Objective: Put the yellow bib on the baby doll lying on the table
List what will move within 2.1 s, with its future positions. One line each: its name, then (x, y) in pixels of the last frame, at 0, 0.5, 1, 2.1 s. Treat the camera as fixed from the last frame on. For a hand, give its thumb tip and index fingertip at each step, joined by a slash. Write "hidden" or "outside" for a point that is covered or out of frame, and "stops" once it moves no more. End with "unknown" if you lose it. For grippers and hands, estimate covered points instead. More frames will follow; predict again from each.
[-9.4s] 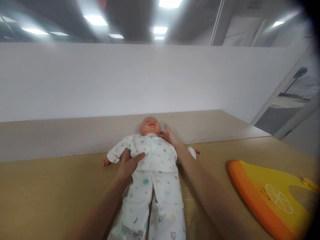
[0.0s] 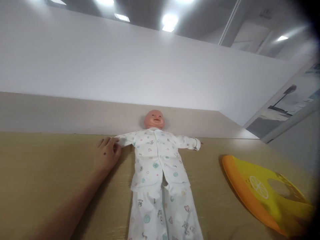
yellow bib with orange pocket: (263, 191) (265, 178) (268, 160) (159, 138)
left hand: (117, 144)/(119, 141) (113, 145)/(114, 141) (127, 147)/(129, 146) (120, 113)/(144, 119)

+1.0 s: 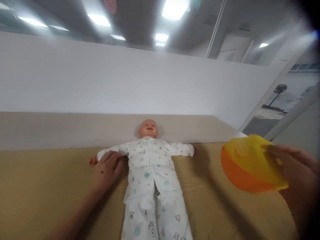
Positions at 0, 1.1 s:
yellow bib with orange pocket: (253, 163) (150, 148)
left hand: (120, 158)/(123, 157) (112, 127)/(135, 130)
right hand: (272, 150)/(277, 150) (165, 134)/(159, 123)

